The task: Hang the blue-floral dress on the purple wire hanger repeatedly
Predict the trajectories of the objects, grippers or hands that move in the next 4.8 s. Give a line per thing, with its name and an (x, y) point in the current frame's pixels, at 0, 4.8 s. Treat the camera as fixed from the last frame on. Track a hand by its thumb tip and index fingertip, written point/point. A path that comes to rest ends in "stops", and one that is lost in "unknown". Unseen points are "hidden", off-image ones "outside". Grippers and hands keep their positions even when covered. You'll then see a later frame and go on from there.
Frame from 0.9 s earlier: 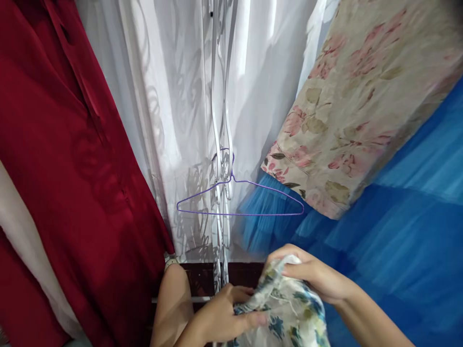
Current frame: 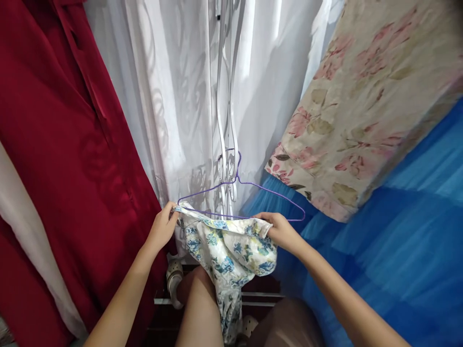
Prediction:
white dress with blue floral print: (226, 258) (216, 274)
left hand: (179, 210)/(180, 212) (201, 311)/(202, 279)
right hand: (256, 225)/(247, 220) (244, 316)/(237, 319)

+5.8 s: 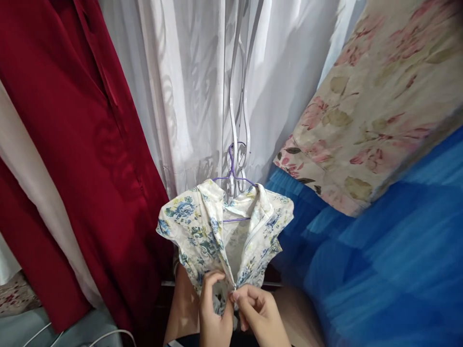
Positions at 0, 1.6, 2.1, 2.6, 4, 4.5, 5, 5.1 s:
white dress with blue floral print: (217, 251) (239, 251) (249, 251) (256, 292) (266, 255) (245, 253) (234, 243) (235, 246)
left hand: (227, 292)/(222, 284) (186, 184)/(187, 183) (197, 235)/(201, 234) (260, 281)/(254, 258) (237, 261)/(239, 259) unknown
right hand: (233, 291)/(237, 313) (229, 233)/(236, 240) (237, 278)/(243, 283) (267, 285)/(246, 275) (279, 195)/(276, 200) (258, 191)/(256, 197) (256, 194)/(252, 198) (260, 194)/(253, 199)

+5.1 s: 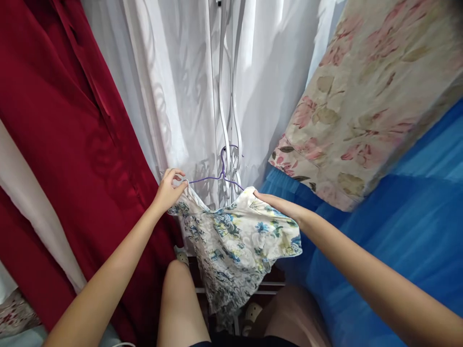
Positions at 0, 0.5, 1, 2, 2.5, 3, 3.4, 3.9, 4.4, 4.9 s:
white dress with blue floral print: (233, 249) (247, 248) (240, 248) (222, 263) (236, 259) (237, 256) (236, 256) (246, 253) (248, 244) (248, 242)
purple wire hanger: (224, 189) (230, 184) (218, 178) (247, 195) (244, 190) stops
left hand: (186, 183)/(185, 179) (204, 186)/(204, 184) (199, 179)/(198, 180) unknown
right hand: (255, 195)/(248, 200) (300, 191)/(291, 195) (295, 202)/(273, 193) (290, 232)/(297, 197) (293, 219)/(291, 186) (248, 271)/(248, 291) (249, 271)/(248, 278) (254, 272)/(259, 287) (255, 234)/(259, 246) (258, 209)/(260, 218)

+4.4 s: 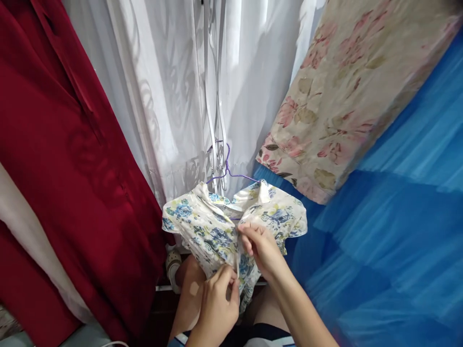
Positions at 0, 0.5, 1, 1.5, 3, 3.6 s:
white dress with blue floral print: (231, 236) (229, 233) (233, 243) (232, 232) (262, 298) (216, 240)
left hand: (233, 282)/(236, 287) (236, 266)/(239, 259) (239, 198)/(241, 201) (173, 225)/(172, 227) (208, 296)/(206, 301) (169, 201)/(173, 197)
right hand: (237, 226)/(240, 237) (240, 202)/(241, 211) (243, 206)/(249, 216) (231, 233)/(238, 243) unknown

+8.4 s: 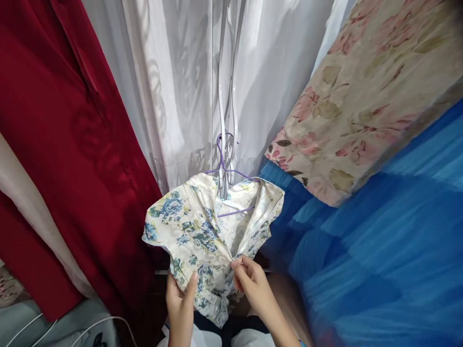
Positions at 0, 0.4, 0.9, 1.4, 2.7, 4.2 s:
white dress with blue floral print: (211, 246) (214, 234) (212, 235) (216, 237) (226, 234) (232, 236)
left hand: (194, 276)/(181, 265) (231, 268)/(232, 257) (225, 268)/(223, 277) (201, 249)/(194, 254) (162, 193)/(163, 196) (191, 233)/(192, 242)
right hand: (232, 261)/(236, 276) (232, 262)/(236, 275) (234, 222)/(238, 239) (229, 197)/(229, 207) (215, 239)/(218, 248) (252, 184)/(254, 189)

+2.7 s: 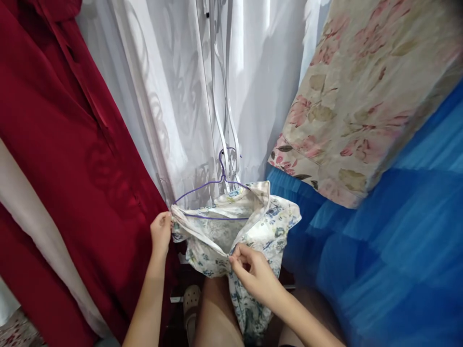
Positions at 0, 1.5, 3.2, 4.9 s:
purple wire hanger: (224, 194) (224, 194) hidden (243, 192)
left hand: (172, 214)/(173, 216) (206, 254)/(208, 264) unknown
right hand: (231, 258)/(236, 268) (261, 195)/(263, 200) (254, 290)/(236, 237) (254, 276)/(259, 298)

